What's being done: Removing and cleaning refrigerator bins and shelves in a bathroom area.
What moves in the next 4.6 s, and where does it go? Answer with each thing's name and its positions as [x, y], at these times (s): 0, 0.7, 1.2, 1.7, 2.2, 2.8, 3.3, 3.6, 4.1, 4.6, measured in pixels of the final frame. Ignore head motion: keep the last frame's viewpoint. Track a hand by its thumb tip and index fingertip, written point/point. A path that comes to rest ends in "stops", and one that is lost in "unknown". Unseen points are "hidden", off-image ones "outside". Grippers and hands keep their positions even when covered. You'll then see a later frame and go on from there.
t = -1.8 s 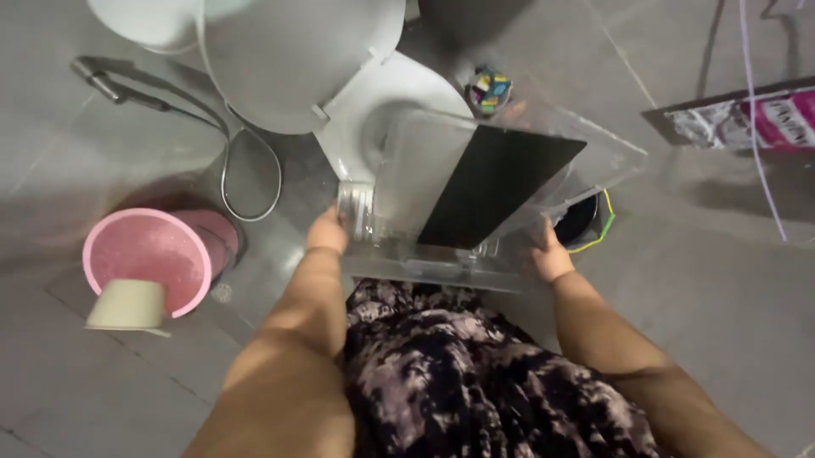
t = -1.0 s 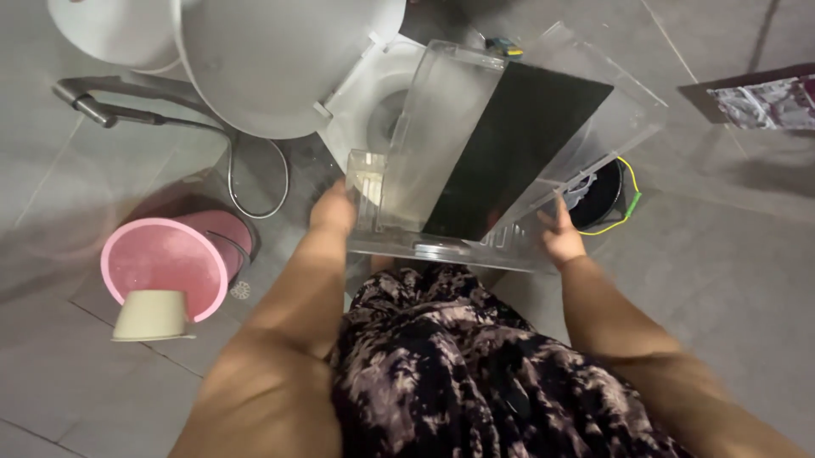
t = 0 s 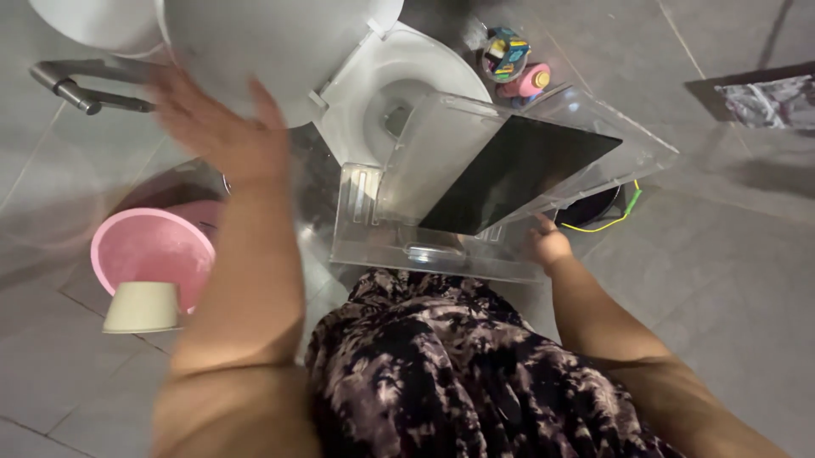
clear plastic fridge bin holding shelves: [458, 201] [459, 215] [464, 229] [472, 249] [473, 253] [483, 263] [491, 268] [494, 272] [495, 276] [481, 290]
white toilet lid: [270, 46] [395, 93] [397, 96] [404, 118] [407, 130] [417, 129] stops
left hand: [253, 92]/[174, 65] [371, 196]/[367, 172] [372, 195]/[365, 171] [393, 227]/[394, 201] [392, 243]/[370, 206] [389, 257]/[369, 220] [400, 253]/[389, 209] [409, 252]/[400, 211] [412, 254]/[411, 212] [387, 269]/[387, 223]
right hand: [529, 231]/[533, 214] [529, 233]/[535, 215] [536, 236]/[540, 219] [550, 246]/[554, 230] [547, 242]/[553, 236] [565, 256]/[569, 246] [573, 273]/[577, 262] [576, 284]/[578, 275] [569, 292]/[572, 280] [566, 307]/[568, 297]

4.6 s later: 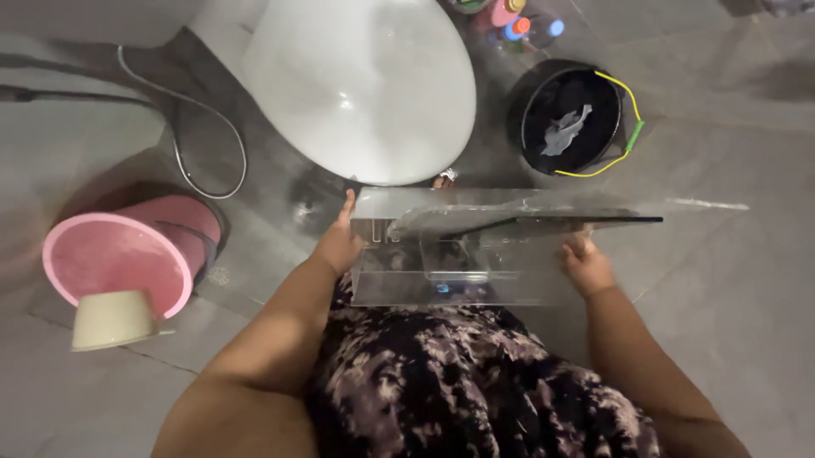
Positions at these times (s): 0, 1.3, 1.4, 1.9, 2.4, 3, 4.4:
clear plastic fridge bin holding shelves: [465, 244] [316, 106] [350, 95] [485, 140] [381, 287] [288, 202] [290, 22]
left hand: [355, 240]/[347, 188] [128, 117]/[5, 42] [160, 143]/[49, 66] [265, 357]/[224, 262] outside/[280, 399] [190, 405]/[220, 365] [181, 230]/[212, 214]
right hand: [561, 247]/[563, 237] [481, 163]/[501, 126] [503, 184]/[536, 149] [589, 303]/[652, 262] outside/[525, 427] [531, 389]/[508, 363] [525, 237]/[510, 219]

